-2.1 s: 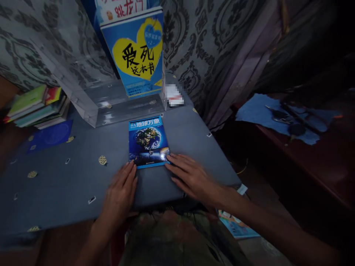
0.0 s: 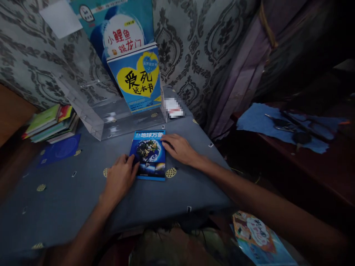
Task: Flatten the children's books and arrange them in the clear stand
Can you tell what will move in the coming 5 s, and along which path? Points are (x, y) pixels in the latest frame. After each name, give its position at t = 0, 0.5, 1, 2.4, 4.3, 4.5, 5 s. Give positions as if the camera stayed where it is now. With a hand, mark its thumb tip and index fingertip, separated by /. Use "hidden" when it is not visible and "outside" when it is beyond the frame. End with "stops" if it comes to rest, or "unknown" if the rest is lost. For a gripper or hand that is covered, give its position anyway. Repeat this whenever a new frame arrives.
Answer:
blue children's book with Earth cover: (149, 154) (147, 151) (147, 150) (142, 130) (142, 99) (143, 104) (144, 104)
left hand: (136, 161)/(134, 157) (161, 175)/(160, 163) (160, 173)/(160, 165) (123, 133)/(124, 127) (124, 106)/(126, 104) (126, 106)/(126, 104) (128, 108)/(125, 105)
right hand: (162, 143)/(158, 142) (164, 147)/(158, 143) (160, 169)/(157, 152) (160, 131)/(157, 126) (158, 100)/(157, 101) (157, 102)/(158, 100) (161, 98)/(159, 95)

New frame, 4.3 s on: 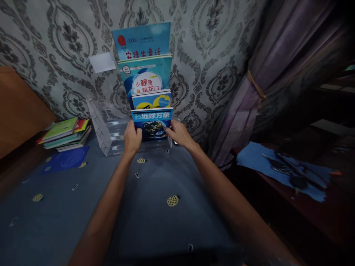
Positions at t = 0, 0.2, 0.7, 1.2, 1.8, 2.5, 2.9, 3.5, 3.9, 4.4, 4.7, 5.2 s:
blue children's book with Earth cover: (153, 126) (153, 130) (154, 130) (154, 129) (155, 128) (154, 129) (154, 129) (156, 134) stops
left hand: (137, 129)/(140, 128) (139, 129)/(139, 127) (140, 131)/(138, 128) (140, 131)/(139, 129) (140, 131)/(140, 129) (140, 132)/(140, 129) (143, 132)/(138, 128) (141, 135)/(139, 125) (141, 135)/(140, 127) (140, 127)/(138, 125) (141, 129)/(139, 125) (145, 133)/(140, 127)
right hand: (166, 129)/(165, 129) (166, 130)/(166, 128) (169, 126)/(167, 124) (171, 125)/(167, 122) (171, 125)/(167, 127) (171, 125)/(167, 122) (172, 123)/(168, 119) (176, 123)/(170, 120) (177, 129)/(169, 129) (170, 124)/(167, 126) (169, 126)/(167, 127) (171, 128)/(167, 126)

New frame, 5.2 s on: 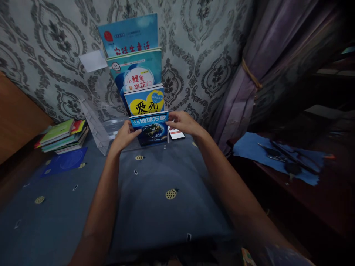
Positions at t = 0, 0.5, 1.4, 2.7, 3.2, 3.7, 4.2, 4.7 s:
thin dark blue notice booklet: (65, 161) (65, 161) (65, 165) (79, 172) (81, 175) (82, 177) (98, 179) (114, 176)
left hand: (141, 130)/(135, 125) (118, 139)/(115, 144) (88, 162)/(81, 166) (76, 166)/(69, 169) unknown
right hand: (166, 124)/(162, 121) (174, 109)/(172, 108) (163, 102)/(167, 108) (153, 169)/(148, 168) stops

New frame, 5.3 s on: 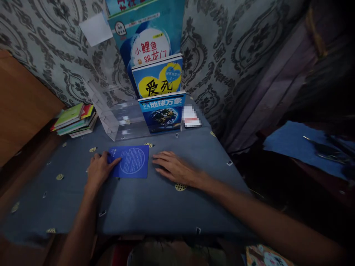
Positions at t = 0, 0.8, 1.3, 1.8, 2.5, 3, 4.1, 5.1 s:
thin dark blue notice booklet: (127, 162) (160, 155) stops
left hand: (119, 158)/(109, 155) (150, 155)/(144, 150) (154, 154)/(149, 144) (154, 154)/(149, 143) (157, 153)/(155, 143) (174, 166)/(186, 164) (131, 155)/(139, 148) (156, 175)/(170, 174)
right hand: (156, 170)/(151, 165) (159, 164)/(154, 160) (160, 163)/(154, 155) (155, 158)/(153, 147) (180, 147)/(172, 141) (179, 147)/(172, 138) (176, 153)/(172, 140) (175, 153)/(171, 141)

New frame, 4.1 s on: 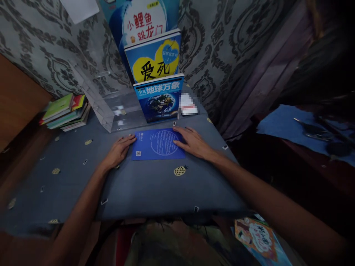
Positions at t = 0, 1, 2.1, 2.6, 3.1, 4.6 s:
thin dark blue notice booklet: (158, 144) (158, 145) (159, 144) (158, 143) (160, 127) (169, 153)
left hand: (129, 145)/(137, 138) (156, 163)/(170, 161) (159, 161)/(169, 150) (158, 154)/(169, 146) (144, 127)/(150, 123) (154, 144)/(153, 135)
right hand: (174, 141)/(170, 128) (173, 141)/(169, 129) (179, 136)/(169, 128) (179, 132)/(171, 127) (206, 107)/(180, 125) (169, 132)/(165, 124)

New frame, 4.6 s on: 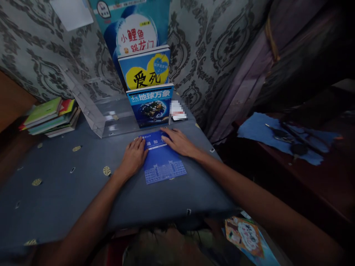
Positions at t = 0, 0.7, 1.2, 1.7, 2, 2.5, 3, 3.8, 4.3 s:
thin dark blue notice booklet: (161, 157) (161, 156) (159, 155) (158, 156) (158, 155) (157, 139) (152, 122) (149, 107) (150, 109)
left hand: (146, 148)/(146, 140) (168, 180)/(186, 179) (157, 163)/(160, 153) (141, 142)/(137, 134) (146, 145)/(144, 140) (147, 141)/(146, 140) (143, 130)/(142, 130) (133, 109)/(135, 109) (134, 113)/(133, 110)
right hand: (161, 137)/(157, 129) (163, 140)/(157, 132) (166, 154)/(162, 146) (166, 159)/(163, 150) (167, 158)/(162, 149) (172, 137)/(168, 133) (172, 125)/(170, 129) (167, 105)/(166, 109) (169, 109)/(165, 109)

